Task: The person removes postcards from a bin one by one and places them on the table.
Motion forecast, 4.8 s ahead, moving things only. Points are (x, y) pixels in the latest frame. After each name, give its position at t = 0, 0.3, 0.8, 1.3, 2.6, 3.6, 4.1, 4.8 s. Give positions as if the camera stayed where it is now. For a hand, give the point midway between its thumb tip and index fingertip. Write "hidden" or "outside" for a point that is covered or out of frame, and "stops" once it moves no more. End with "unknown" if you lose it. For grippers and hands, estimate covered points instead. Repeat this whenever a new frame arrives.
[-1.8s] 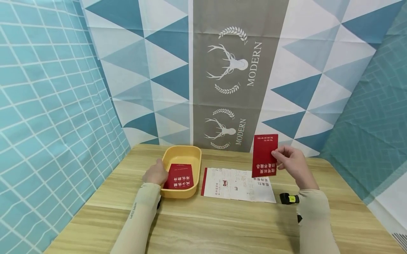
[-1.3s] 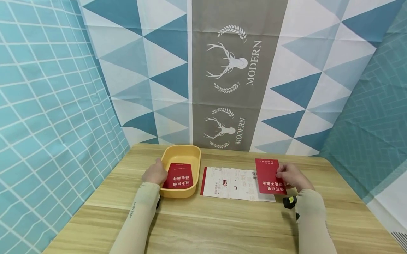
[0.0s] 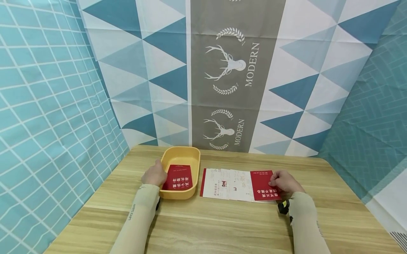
right hand: (268, 184) (268, 183) (271, 179) (271, 182) (270, 184) (270, 185) (270, 183) (249, 172)

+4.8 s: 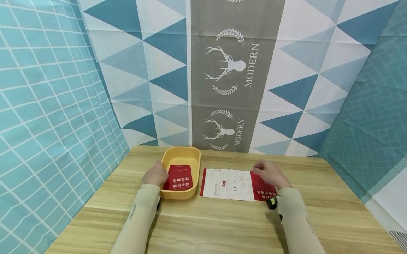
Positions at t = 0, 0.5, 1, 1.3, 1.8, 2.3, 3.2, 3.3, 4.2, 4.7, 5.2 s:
red postcard with two lines of white text: (179, 178) (179, 178) (176, 175) (175, 174) (175, 176) (175, 175) (176, 179) (176, 179) (185, 162) (229, 150) (267, 168)
right hand: (249, 172) (181, 180) (171, 181) (173, 178) (170, 179) (172, 180) (174, 171) (175, 170) (188, 159) (235, 147) (273, 159)

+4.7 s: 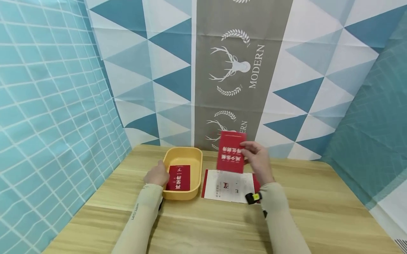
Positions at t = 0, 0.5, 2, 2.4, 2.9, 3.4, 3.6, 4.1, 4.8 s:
red postcard with two lines of white text: (231, 152) (269, 170) (273, 188) (273, 188) (274, 189) stops
right hand: (238, 148) (276, 162) (280, 185) (280, 184) (279, 182) stops

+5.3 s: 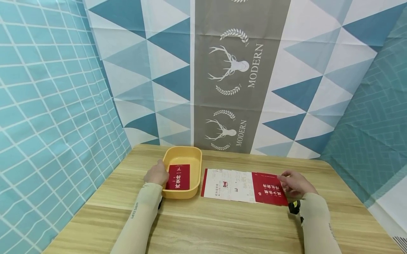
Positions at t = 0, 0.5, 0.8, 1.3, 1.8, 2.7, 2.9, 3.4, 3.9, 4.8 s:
red postcard with one line of large white text: (179, 177) (179, 177) (179, 177) (175, 175) (178, 173) (175, 173) (175, 173) (182, 161) (193, 171) (257, 149)
right hand: (277, 178) (229, 171) (175, 184) (168, 182) (168, 183) (173, 171) (174, 170) (187, 163) (200, 169) (268, 151)

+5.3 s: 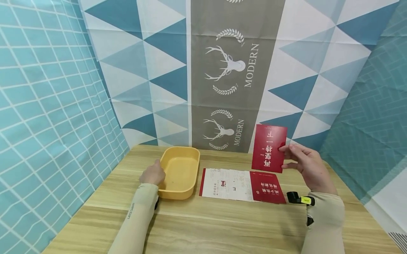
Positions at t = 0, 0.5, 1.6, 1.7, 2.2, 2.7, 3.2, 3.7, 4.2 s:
red postcard with one line of large white text: (269, 149) (279, 177) (277, 187) stops
right hand: (282, 149) (285, 172) (283, 179) (283, 179) (282, 179) (283, 179) (284, 179) (283, 173) (282, 170)

